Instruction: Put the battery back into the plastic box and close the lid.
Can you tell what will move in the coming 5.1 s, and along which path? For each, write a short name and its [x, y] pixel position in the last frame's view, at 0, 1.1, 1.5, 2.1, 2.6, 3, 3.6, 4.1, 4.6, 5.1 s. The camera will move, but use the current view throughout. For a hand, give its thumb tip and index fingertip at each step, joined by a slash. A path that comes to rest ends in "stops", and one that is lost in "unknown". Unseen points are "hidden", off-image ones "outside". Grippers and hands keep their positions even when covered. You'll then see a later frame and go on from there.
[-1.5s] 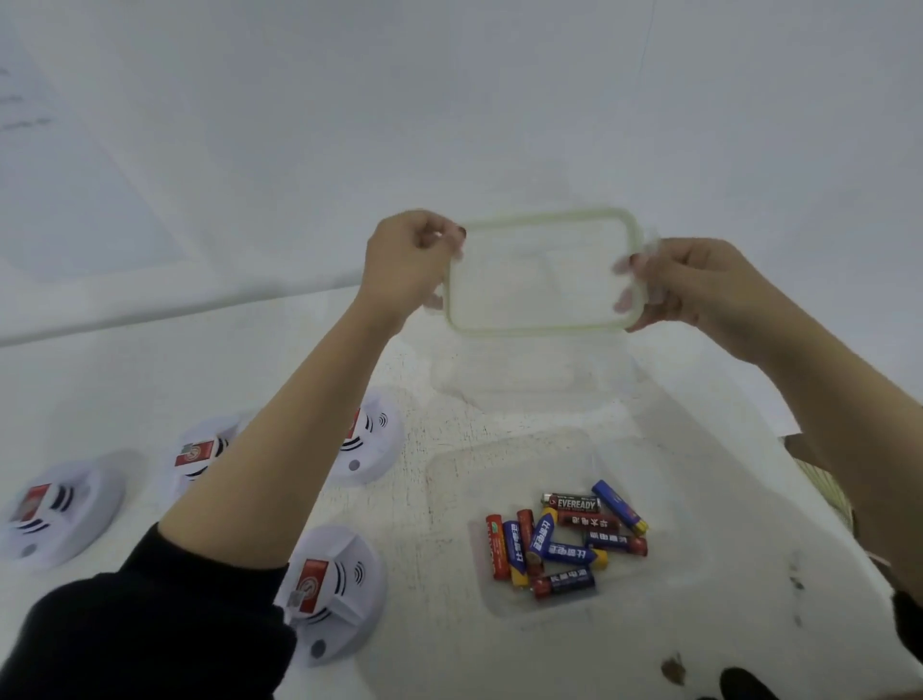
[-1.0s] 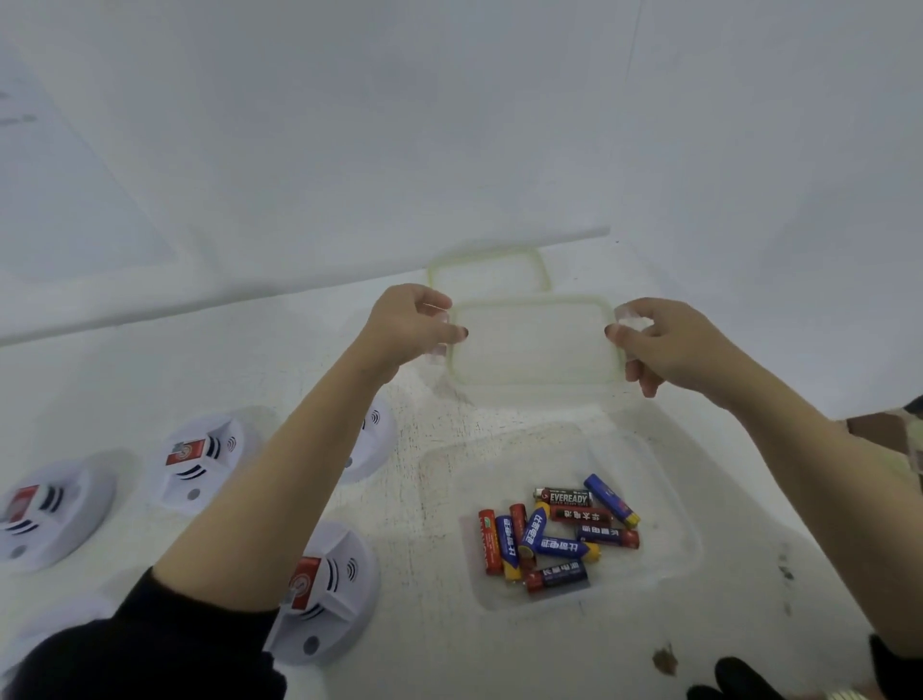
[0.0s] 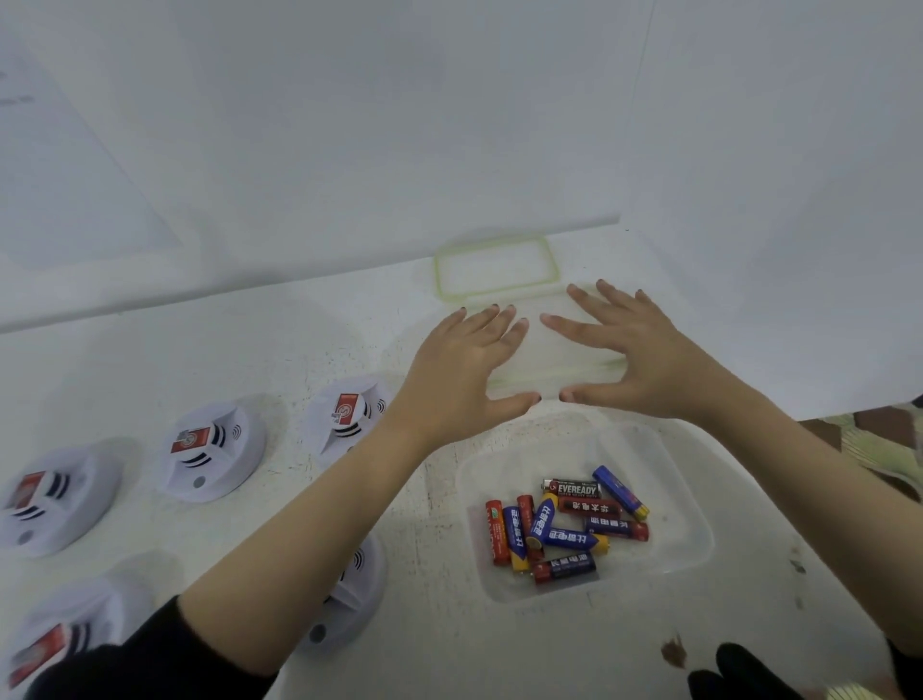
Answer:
clear lid with pale green rim: [537, 341] [503, 329] [499, 330] [528, 343] [526, 346] [520, 342] [496, 337] [501, 339] [522, 346] [521, 347]
empty clear plastic box: [537, 355] [505, 346] [502, 346] [529, 361] [526, 363] [519, 356] [499, 353] [501, 355] [523, 361] [521, 362]
left hand: [538, 394]/[517, 327] [530, 406]/[510, 314] [514, 402]/[495, 334] [498, 376]/[516, 328] [508, 407]/[507, 338] [442, 371]/[493, 317] [520, 416]/[500, 323] [459, 326]/[459, 313] [469, 358]/[457, 343] [432, 279]/[428, 267]
right hand: [556, 396]/[540, 310] [533, 400]/[524, 340] [530, 403]/[526, 350] [566, 408]/[537, 313] [552, 391]/[544, 323] [607, 368]/[547, 330] [541, 418]/[534, 385] [567, 381]/[547, 346] [575, 327]/[551, 295] [565, 241]/[564, 246]

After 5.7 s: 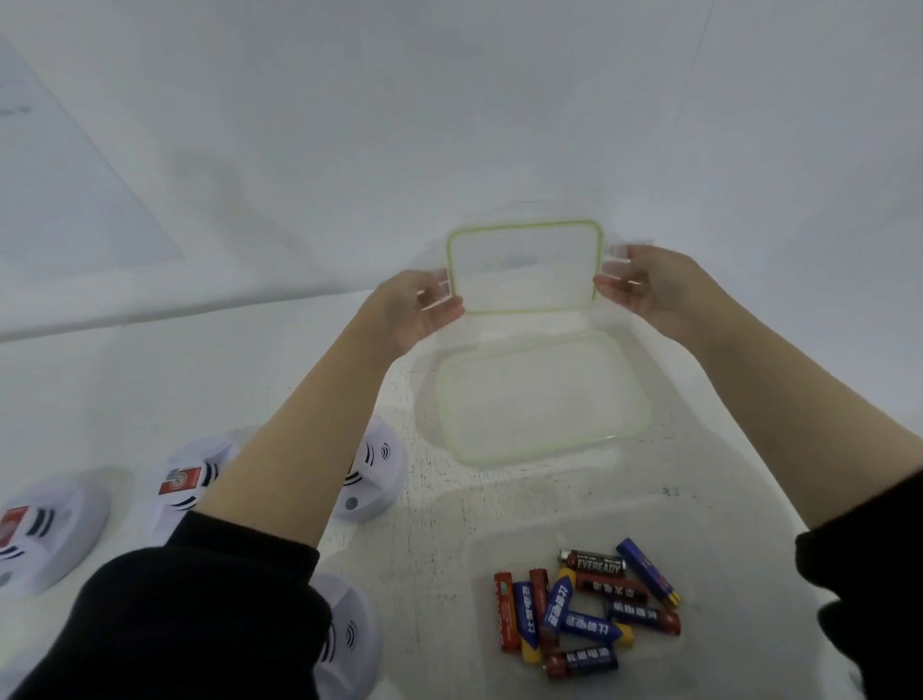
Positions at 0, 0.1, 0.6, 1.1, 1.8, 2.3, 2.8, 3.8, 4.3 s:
clear lid with green rim: [525, 267] [531, 268] [570, 425] [616, 638] [610, 646] [618, 659] outside outside outside
clear plastic box with batteries: [601, 589] [601, 589] [601, 589] [601, 589] [599, 605] [601, 607] [568, 639] [579, 673] [571, 657]
left hand: [439, 299]/[451, 278] [428, 271]/[434, 259] [444, 448]/[464, 424] [482, 636]/[506, 542] outside/[564, 517] outside/[572, 526] [451, 679]/[533, 596] outside/[547, 688] outside/[549, 650]
right hand: [616, 269]/[610, 254] [641, 252]/[622, 243] [682, 382]/[671, 352] [692, 559]/[695, 506] outside/[576, 596] outside/[587, 599] outside outside outside

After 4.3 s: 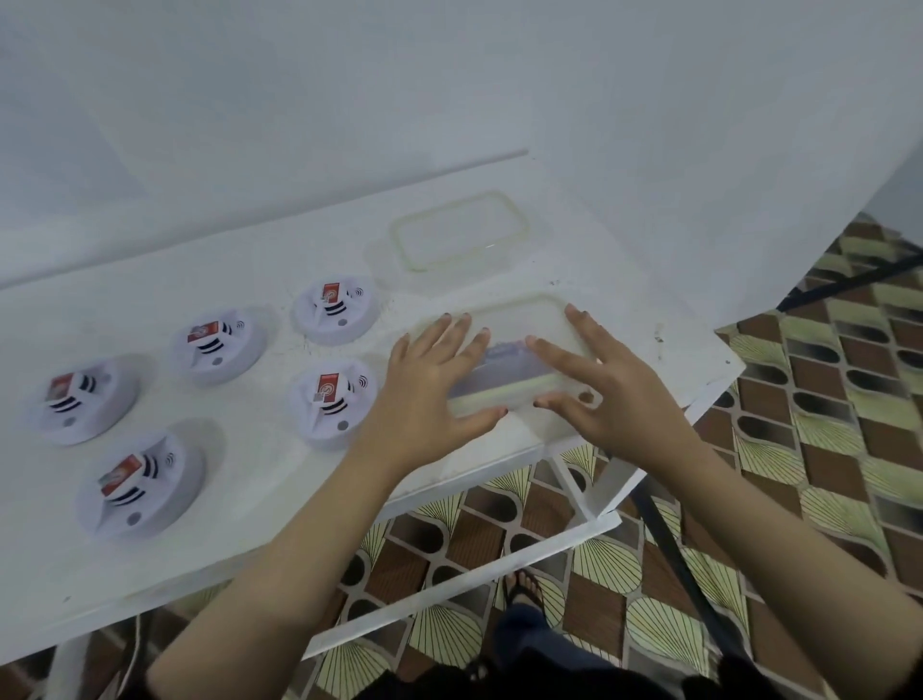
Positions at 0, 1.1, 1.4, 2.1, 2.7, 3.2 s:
clear lid with green rim: [505, 357] [496, 353] [504, 349] [493, 342] [498, 340] [521, 313]
clear plastic box with batteries: [505, 369] [497, 363] [505, 363] [498, 356] [499, 355] [525, 331]
left hand: [505, 406]/[485, 330] [497, 406]/[485, 349] [469, 384]/[488, 318] [508, 410]/[484, 342] [441, 321]/[450, 290] [444, 339]/[439, 330]
right hand: [534, 392]/[526, 336] [525, 395]/[519, 330] [532, 394]/[524, 333] [525, 405]/[526, 360] [539, 377]/[556, 330] [604, 277]/[585, 269]

